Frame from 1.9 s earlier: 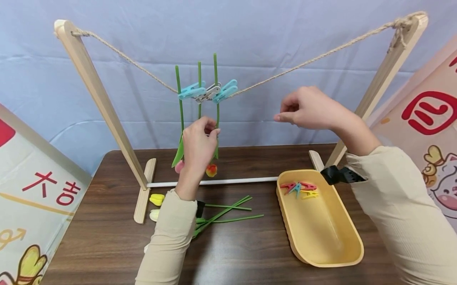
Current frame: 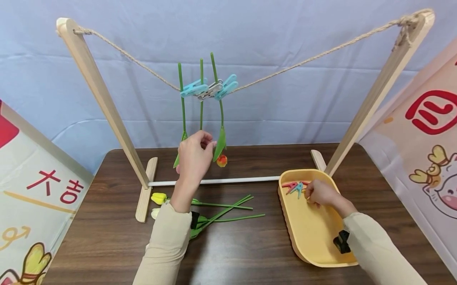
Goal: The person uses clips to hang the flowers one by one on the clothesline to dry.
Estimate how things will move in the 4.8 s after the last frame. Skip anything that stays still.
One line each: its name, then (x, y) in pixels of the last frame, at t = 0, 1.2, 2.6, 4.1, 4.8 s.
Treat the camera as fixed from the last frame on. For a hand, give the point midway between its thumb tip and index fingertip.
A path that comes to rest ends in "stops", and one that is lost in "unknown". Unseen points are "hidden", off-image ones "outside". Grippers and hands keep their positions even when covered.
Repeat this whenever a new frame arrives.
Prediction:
yellow clothespin: (307, 195) (285, 177) (253, 170) (261, 166) (268, 171)
left hand: (220, 141) (248, 177) (252, 175) (220, 188) (214, 200)
right hand: (315, 200) (297, 177) (268, 169) (275, 167) (283, 171)

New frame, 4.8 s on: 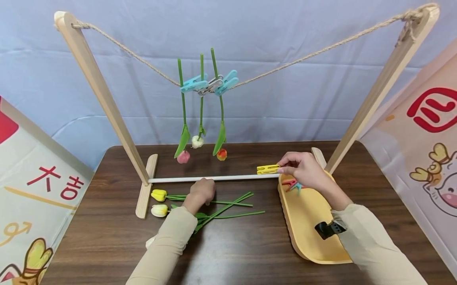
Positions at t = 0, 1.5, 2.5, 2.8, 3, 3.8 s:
yellow clothespin: (268, 169) (283, 171) (277, 156) (266, 131) (258, 111) (250, 72)
yellow tulip: (201, 199) (234, 145) (234, 115) stops
left hand: (214, 199) (238, 147) (240, 118) stops
right hand: (284, 170) (297, 171) (291, 154) (282, 129) (275, 109) (269, 67)

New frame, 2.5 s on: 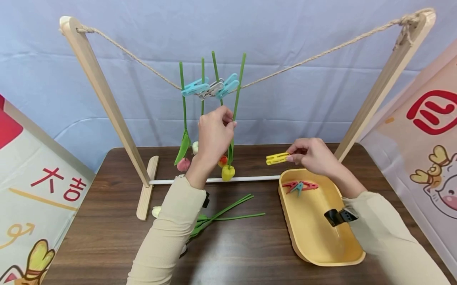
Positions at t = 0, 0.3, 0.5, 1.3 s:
yellow clothespin: (278, 158) (266, 134) (258, 114) (251, 75)
right hand: (292, 156) (282, 131) (275, 112) (268, 71)

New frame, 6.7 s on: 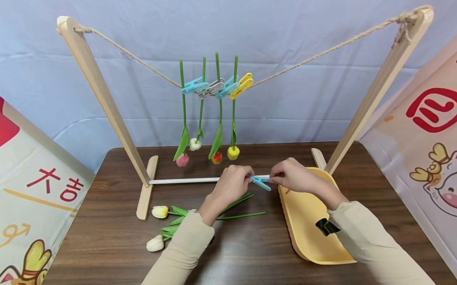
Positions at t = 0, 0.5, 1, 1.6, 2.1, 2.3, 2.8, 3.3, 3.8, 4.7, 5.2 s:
light blue clothespin: (261, 182) (254, 174) (263, 168) (270, 172) (273, 174) (275, 175) (276, 175) (280, 171) (286, 172) (287, 167) (280, 138)
pale blue tulip: (219, 213) (219, 213) (219, 213) (219, 213) (214, 215) (214, 215) (214, 209) (225, 176) (237, 156) (245, 116) (245, 116)
left hand: (257, 177) (250, 173) (236, 183) (221, 214) (217, 215) (216, 214) (217, 207) (231, 176) (242, 155) (249, 118) (250, 118)
right hand: (274, 182) (269, 176) (277, 169) (284, 174) (287, 175) (289, 176) (291, 176) (295, 172) (300, 173) (301, 166) (295, 134)

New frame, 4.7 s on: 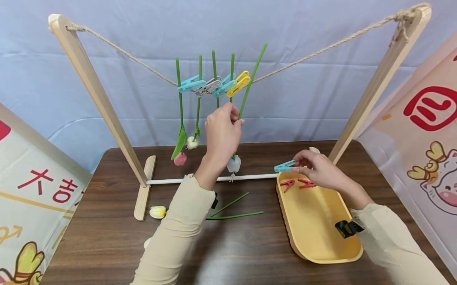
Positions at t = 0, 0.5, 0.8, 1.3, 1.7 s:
light blue clothespin: (285, 166) (277, 137) (270, 108) (270, 70) (258, 81)
right hand: (299, 165) (293, 133) (287, 105) (290, 67) (278, 74)

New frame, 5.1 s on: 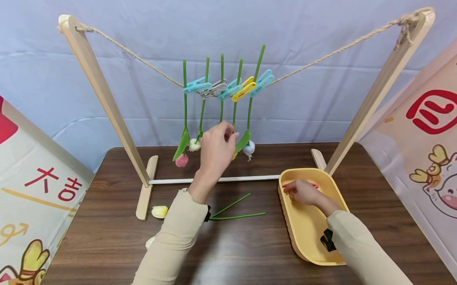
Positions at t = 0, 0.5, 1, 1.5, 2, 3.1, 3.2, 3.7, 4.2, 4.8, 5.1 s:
red clothespin: (288, 187) (288, 189) (294, 185) (298, 180) (285, 176) (254, 175) (254, 174) (267, 169) (279, 175) (281, 177) (284, 176)
cream and yellow tulip: (211, 219) (211, 219) (211, 219) (211, 219) (211, 219) (211, 219) (211, 219) (211, 219) (211, 219) (209, 217) (211, 207)
left hand: (242, 132) (237, 146) (236, 164) (241, 180) (248, 184) (250, 178) (250, 178) (238, 193) (223, 214) (224, 215) (222, 205)
right hand: (293, 194) (294, 195) (300, 190) (308, 179) (299, 178) (268, 173) (268, 172) (280, 168) (291, 174) (293, 177) (296, 176)

